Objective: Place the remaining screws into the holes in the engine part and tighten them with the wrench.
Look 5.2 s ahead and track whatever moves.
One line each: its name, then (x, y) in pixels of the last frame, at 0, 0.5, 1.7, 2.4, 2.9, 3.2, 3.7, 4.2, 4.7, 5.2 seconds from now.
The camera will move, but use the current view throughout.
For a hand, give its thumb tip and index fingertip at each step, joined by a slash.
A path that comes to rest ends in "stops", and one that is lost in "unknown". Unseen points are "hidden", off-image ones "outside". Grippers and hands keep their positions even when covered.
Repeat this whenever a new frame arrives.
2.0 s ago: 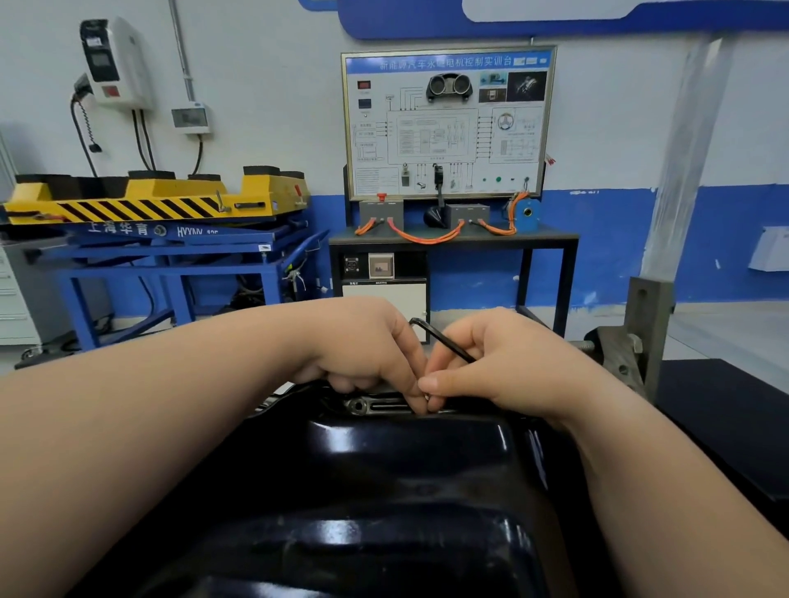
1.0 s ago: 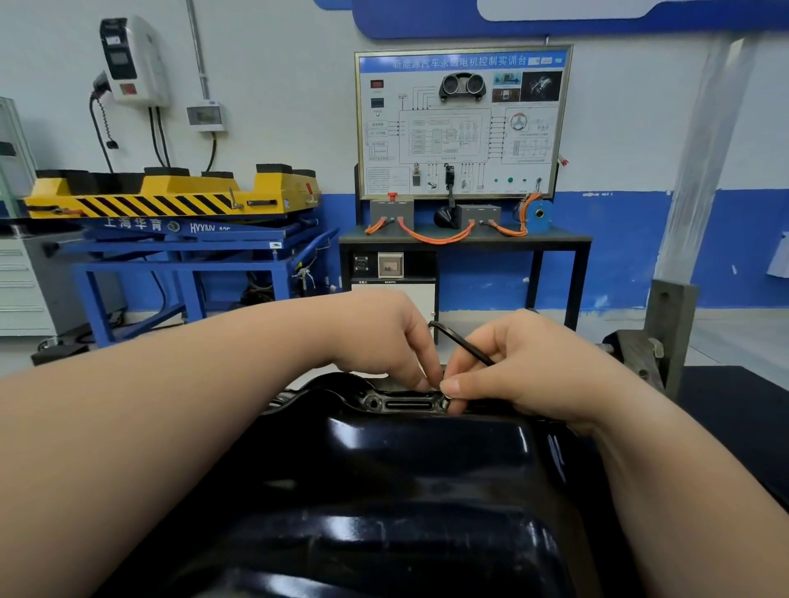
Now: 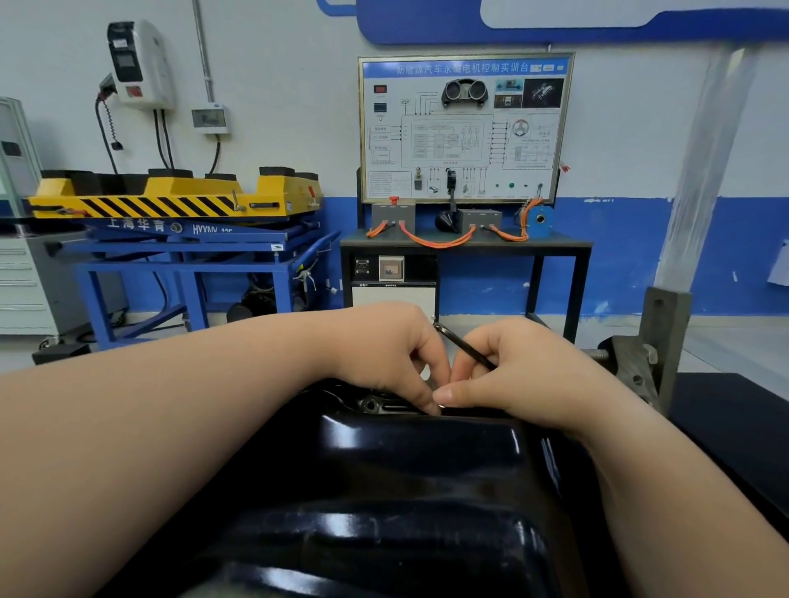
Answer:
black L-shaped hex key: (471, 353) (516, 315) (469, 337) (457, 331) (467, 371) (461, 353) (463, 346) (453, 347) (452, 342) (451, 338)
left hand: (448, 408)/(457, 401) (448, 405)/(457, 400) (447, 403)/(433, 398) (446, 407)/(429, 384) (448, 392)/(453, 404) (439, 387)/(452, 407) (501, 260)/(447, 293) (476, 359)/(485, 316) (451, 332)/(461, 333) (466, 387)/(458, 352)
right hand: (423, 394)/(447, 390) (520, 236)/(473, 286) (457, 344)/(437, 356) (442, 354)/(427, 362) (448, 399)/(420, 393) (431, 407)/(431, 385) (412, 382)/(465, 361) (412, 368)/(456, 355) (441, 370)/(415, 360) (419, 386)/(436, 370)

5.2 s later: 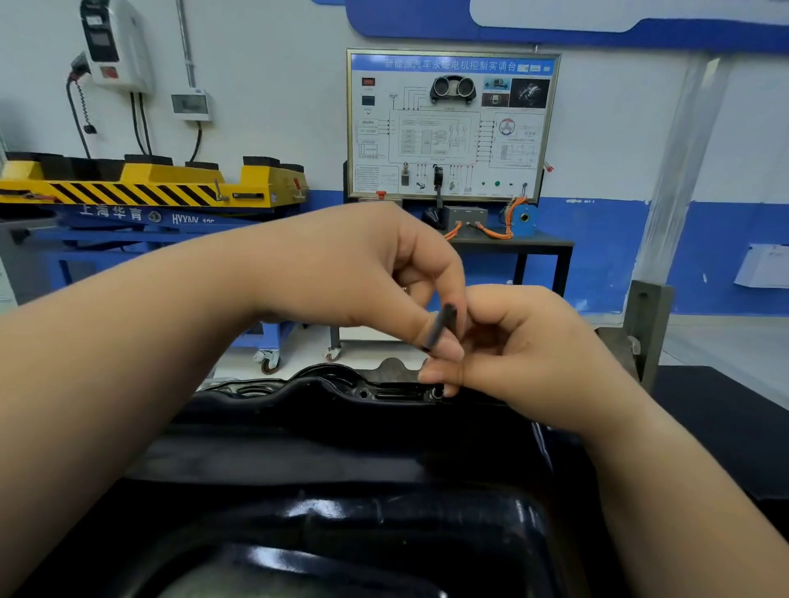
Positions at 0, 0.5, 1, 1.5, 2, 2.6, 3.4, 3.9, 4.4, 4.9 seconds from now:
black L-shaped hex key: (449, 325) (445, 326) (460, 328) stops
left hand: (465, 373)/(456, 339) (467, 375)/(455, 347) (480, 378)/(464, 354) (479, 368)/(493, 359) (487, 371)/(478, 350) (486, 369)/(462, 342) (490, 368)/(466, 341) (496, 374)/(484, 339) (488, 367)/(471, 354) (493, 369)/(484, 352)
right hand: (415, 374)/(433, 358) (428, 366)/(415, 367) (424, 376)/(440, 364) (427, 374)/(417, 367) (426, 385)/(425, 368) (421, 384)/(440, 364) (418, 383)/(432, 364) (420, 378)/(447, 358) (431, 374)/(425, 371) (430, 383)/(418, 370)

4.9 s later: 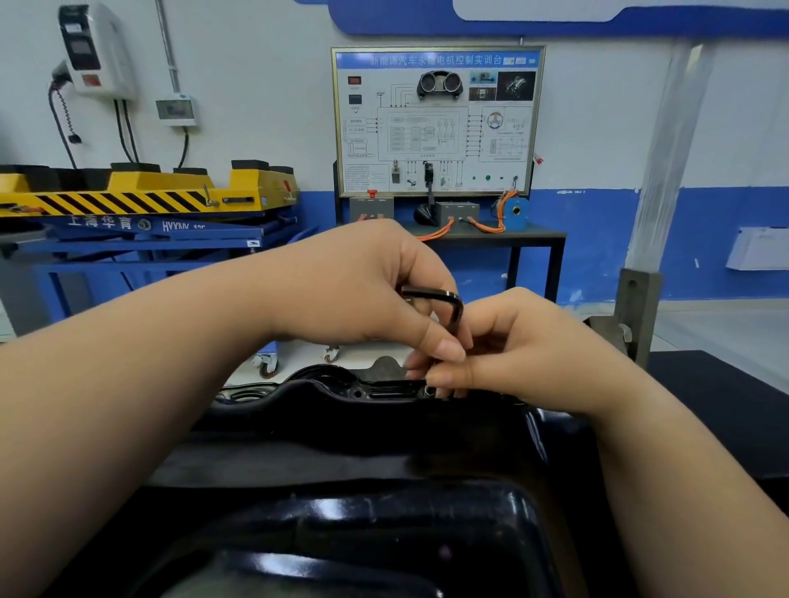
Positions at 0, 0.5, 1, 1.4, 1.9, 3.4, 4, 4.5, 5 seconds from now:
left hand: (481, 363)/(473, 346) (486, 372)/(478, 344) (487, 357)/(501, 341) (469, 363)/(447, 341) (473, 363)/(463, 330) (475, 366)/(465, 341) (469, 352)/(482, 341) (469, 355)/(478, 345) (459, 355)/(446, 340)
right hand: (421, 379)/(408, 367) (403, 377)/(419, 352) (429, 360)/(429, 366) (408, 376)/(441, 352) (421, 365)/(435, 359) (418, 373)/(437, 364) (423, 368)/(422, 365) (425, 369)/(419, 360) (402, 374)/(427, 351)

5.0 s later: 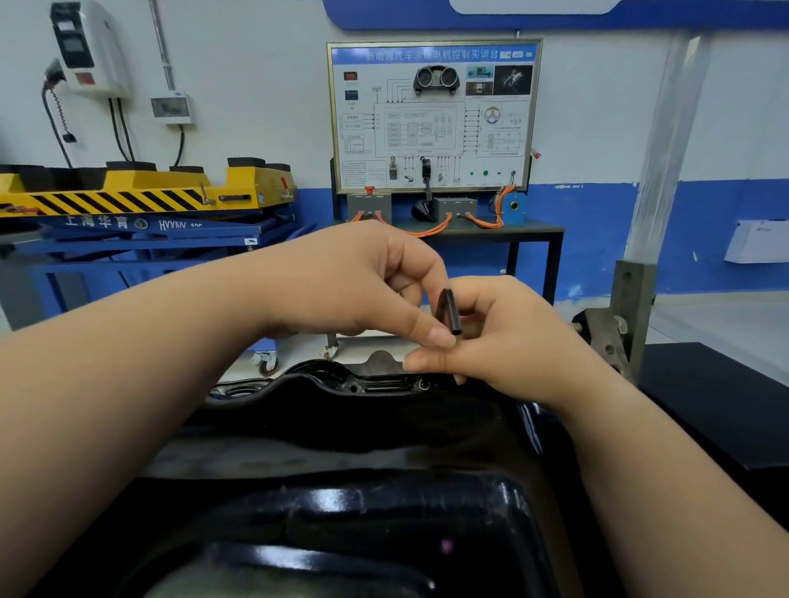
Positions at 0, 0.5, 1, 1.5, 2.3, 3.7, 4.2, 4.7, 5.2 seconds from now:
black L-shaped hex key: (445, 314) (442, 310) (435, 321) (432, 310) (446, 312) (436, 318) (465, 265) (492, 258) (463, 249)
silver socket-head screw: hidden hidden hidden hidden hidden (389, 305) (391, 307) (438, 274) (397, 302)
left hand: (452, 347)/(440, 333) (451, 342)/(451, 335) (455, 355)/(458, 339) (453, 347)/(451, 320) (446, 249)/(448, 345) (471, 255)/(448, 342) (432, 211)/(444, 285) (457, 290)/(451, 286) (406, 315)/(414, 305)
right hand: (396, 368)/(421, 344) (413, 358)/(432, 361) (418, 357)/(401, 351) (411, 354)/(406, 348) (417, 361)/(411, 348) (403, 371)/(409, 364) (412, 286)/(419, 304) (444, 266)/(433, 297) (454, 248)/(421, 277)

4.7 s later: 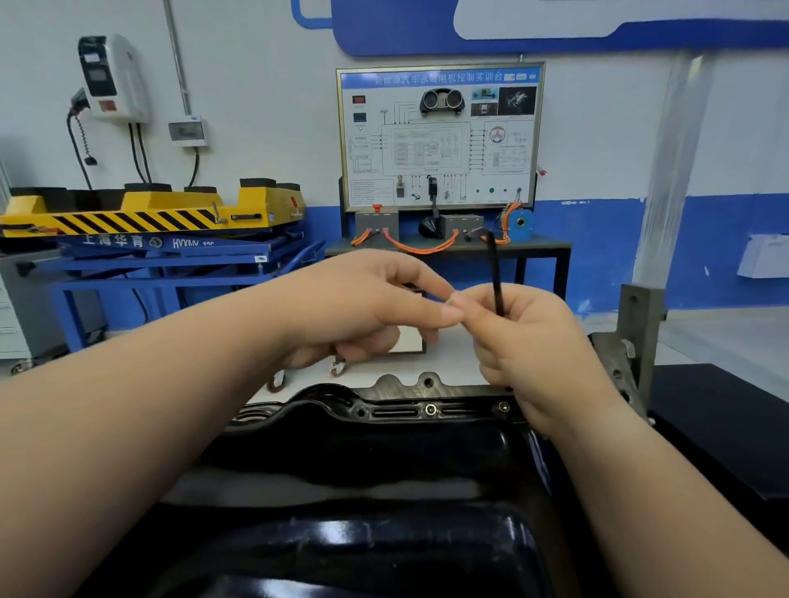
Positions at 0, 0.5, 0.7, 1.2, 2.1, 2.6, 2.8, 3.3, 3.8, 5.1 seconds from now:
black L-shaped hex key: (497, 286) (468, 277) (477, 292) (467, 321) (369, 322) (371, 321) (367, 326) (367, 331) (358, 335) (351, 327)
silver socket-head screw: (444, 302) (404, 329) (359, 393) (366, 408) (360, 408) (345, 396) (345, 404) (351, 409) (343, 409) (351, 408)
left hand: (462, 319)/(457, 313) (413, 342)/(421, 332) (362, 407)/(377, 399) (365, 413)/(373, 404) (356, 418)/(359, 411) (339, 364)/(346, 366) (352, 335)/(359, 335) (350, 291)/(355, 308) (378, 324)/(389, 306) unknown
right hand: (450, 293)/(439, 324) (460, 275)/(427, 304) (469, 283)/(438, 306) (447, 297)/(420, 308) (362, 314)/(352, 336) (351, 330)/(350, 350) (350, 337)/(345, 353) (349, 349)/(357, 366) (339, 350)/(344, 360) (340, 375)/(361, 387)

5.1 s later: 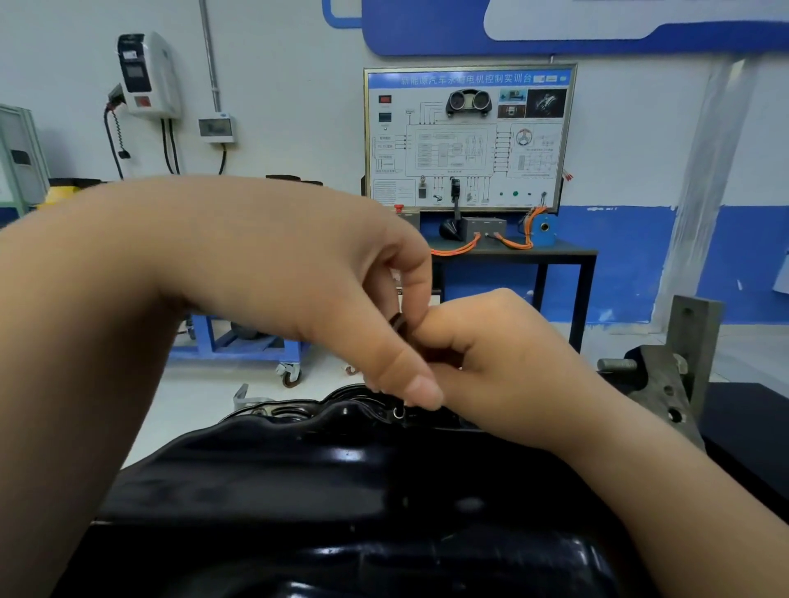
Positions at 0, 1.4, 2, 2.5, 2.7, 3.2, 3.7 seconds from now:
black L-shaped hex key: (401, 328) (390, 356) (393, 324) (394, 349) (395, 356) (403, 331) (390, 353)
right hand: (387, 377)/(411, 390) (383, 389)/(377, 393) (383, 388)/(367, 395) (384, 387)/(368, 387) (378, 388)/(368, 386) (362, 407)/(371, 381) (395, 388)/(357, 388)

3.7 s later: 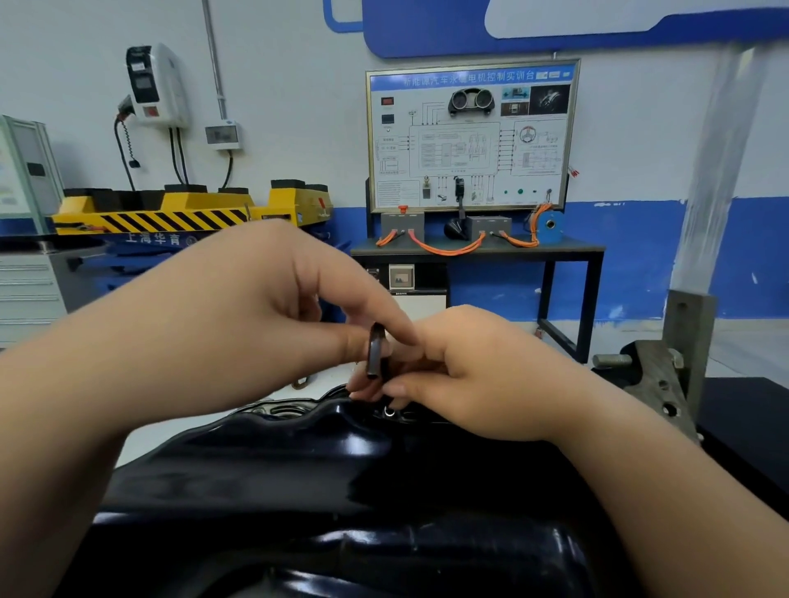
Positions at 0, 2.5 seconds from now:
left hand: (393, 357)/(443, 337) (394, 467)/(427, 329)
right hand: (385, 386)/(348, 385) (360, 380)/(387, 373)

